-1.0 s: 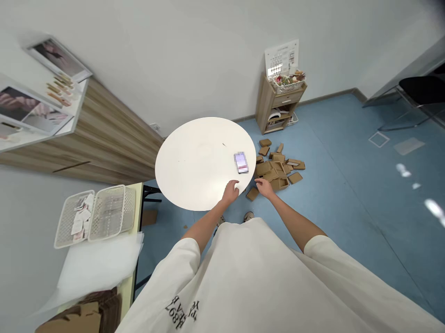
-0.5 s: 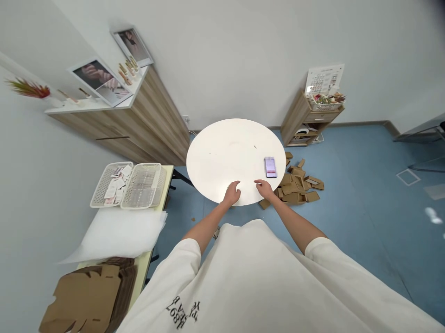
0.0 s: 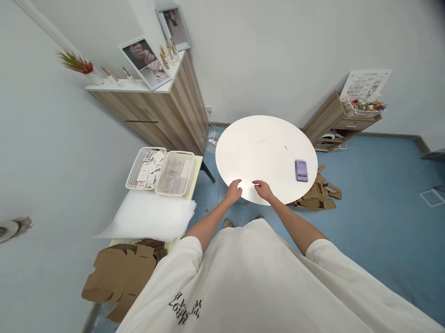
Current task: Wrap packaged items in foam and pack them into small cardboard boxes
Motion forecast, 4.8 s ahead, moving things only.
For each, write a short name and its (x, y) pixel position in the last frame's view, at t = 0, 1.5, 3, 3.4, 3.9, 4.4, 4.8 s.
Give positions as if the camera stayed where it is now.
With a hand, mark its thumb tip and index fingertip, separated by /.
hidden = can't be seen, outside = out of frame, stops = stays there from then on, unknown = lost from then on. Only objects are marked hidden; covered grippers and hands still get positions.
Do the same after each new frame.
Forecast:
clear plastic hinged case: hidden (177, 180) (180, 162) (221, 157) (257, 166) stops
left hand: (239, 188)/(242, 180) (172, 184)/(173, 176) (176, 168)/(177, 157) (217, 162)/(218, 152) (254, 172)/(255, 165) (254, 175)/(256, 170) (255, 170)/(257, 164)
right hand: (256, 186)/(252, 182) (183, 176)/(182, 177) (188, 159)/(185, 156) (228, 156)/(224, 155) (262, 171)/(259, 165) (265, 174)/(263, 170) (263, 177)/(261, 174)

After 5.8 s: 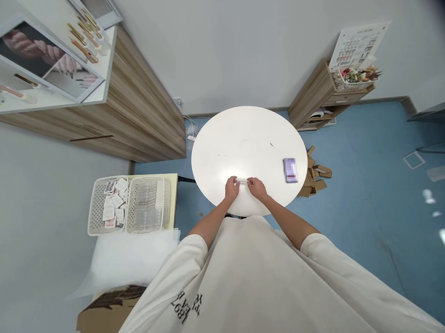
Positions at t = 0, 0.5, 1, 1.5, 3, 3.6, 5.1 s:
left hand: (238, 182)/(238, 178) (238, 181)/(237, 178) (238, 180)/(238, 179) (238, 181)/(237, 179) (240, 193)/(239, 185) (244, 189)/(243, 183) (112, 220)/(114, 214)
right hand: (249, 183)/(247, 181) (249, 180)/(246, 182) (250, 183)/(247, 184) (251, 185)/(247, 184) (250, 188)/(247, 185) (251, 186)/(249, 180) (135, 211)/(130, 211)

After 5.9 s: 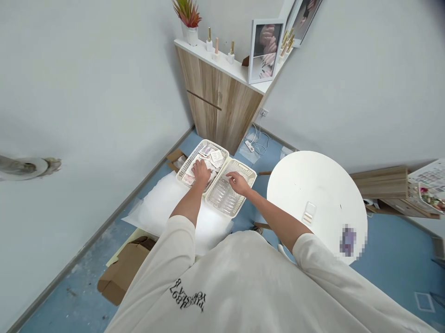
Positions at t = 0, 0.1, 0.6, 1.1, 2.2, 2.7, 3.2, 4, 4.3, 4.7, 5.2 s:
card of dark press-on nails: hidden hidden (214, 164) (264, 181) (312, 220) stops
left hand: (210, 169)/(205, 162) (211, 169)/(205, 162) (222, 167)/(214, 158) (268, 188)/(266, 177) (311, 228)/(306, 219) (312, 226)/(308, 218) (311, 214)/(310, 208) (314, 213)/(310, 204) (313, 216)/(314, 210) (308, 223)/(309, 216) (306, 232)/(311, 225)
right hand: (231, 180)/(226, 176) (232, 180)/(226, 176) (232, 178)/(227, 175) (269, 186)/(270, 184) (319, 227)/(316, 225) (323, 230)/(319, 226) (323, 222)/(319, 216) (329, 214)/(322, 211) (334, 216)/(324, 213) (320, 226)/(317, 219) (315, 236)/(312, 223)

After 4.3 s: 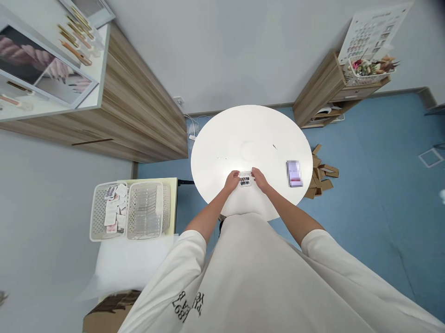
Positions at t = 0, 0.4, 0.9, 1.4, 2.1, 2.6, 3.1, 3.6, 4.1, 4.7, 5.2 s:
clear plastic hinged case: (245, 179) (244, 181) (243, 181) (241, 180) (219, 180) stops
card of dark press-on nails: (245, 181) (245, 182) (244, 181) (242, 181) (219, 180) stops
white foam sheet: (132, 265) (132, 265) (132, 265) (132, 265) (132, 265) (132, 265) (132, 265) (132, 265) (137, 253) (135, 256) (133, 263)
left hand: (239, 180)/(240, 173) (238, 189)/(240, 181) (239, 199)/(244, 189) (237, 201)/(242, 189) (215, 206)/(218, 191) (213, 228)/(215, 211) (204, 256)/(203, 240) (171, 272)/(169, 259) (157, 273)/(160, 260) (153, 276)/(157, 262) (167, 290)/(174, 274)
right hand: (253, 169)/(251, 169) (251, 185)/(250, 178) (252, 196)/(247, 185) (247, 198)/(244, 185) (227, 205)/(226, 188) (233, 223)/(231, 210) (228, 239)/(225, 229) (195, 258)/(193, 247) (175, 264)/(174, 255) (167, 267)/(166, 259) (171, 255)/(176, 238)

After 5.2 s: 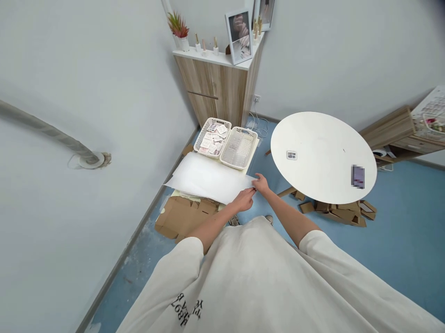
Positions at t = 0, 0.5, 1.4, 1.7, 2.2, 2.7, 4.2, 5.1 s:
white foam sheet: (212, 179) (251, 183) (306, 176) (309, 176) (298, 174) (303, 168) (315, 165) (318, 171)
left hand: (250, 199)/(257, 192) (276, 191)/(279, 184) (305, 185)/(302, 180) (304, 183)/(302, 180) (294, 179)/(293, 175) (301, 167)/(307, 156) (308, 177)/(313, 171) (293, 155)/(296, 153)
right hand: (254, 181)/(256, 174) (292, 176)/(292, 170) (335, 172)/(332, 169) (332, 173)/(328, 166) (311, 172)/(306, 169) (313, 171)/(311, 165) (327, 179)/(322, 175) (329, 181)/(324, 177)

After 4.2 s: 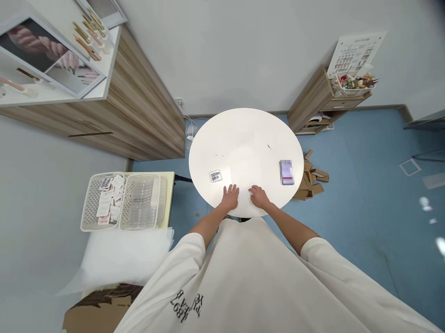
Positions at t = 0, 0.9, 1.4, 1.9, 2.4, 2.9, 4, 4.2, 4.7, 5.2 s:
clear plastic hinged case: (216, 176) (216, 175) (242, 180) (249, 179) (251, 178) (251, 178) (251, 178) (252, 179) (247, 192) (245, 183)
card of dark press-on nails: (216, 176) (217, 175) (243, 180) (248, 180) (247, 180) (247, 180) hidden hidden hidden hidden
white foam sheet: (241, 180) (245, 186) (245, 186) (245, 186) (245, 186) (244, 185) (251, 183) (249, 184) (245, 190) (242, 182)
left hand: (235, 200)/(240, 189) (212, 181)/(216, 175) (240, 186)/(242, 178) (246, 186)/(249, 180) (245, 184)/(246, 177) (237, 179)/(236, 176) (244, 186)/(248, 180) (244, 187)/(247, 182) (243, 200)/(244, 193) (240, 189)/(243, 181)
right hand: (252, 195)/(249, 190) (255, 196)/(253, 191) (258, 200)/(255, 195) (260, 201)/(256, 197) (262, 199)/(257, 198) (257, 186)/(256, 187) (262, 177)/(259, 171) (259, 186)/(253, 182) (252, 198)/(246, 193) (248, 184)/(245, 183)

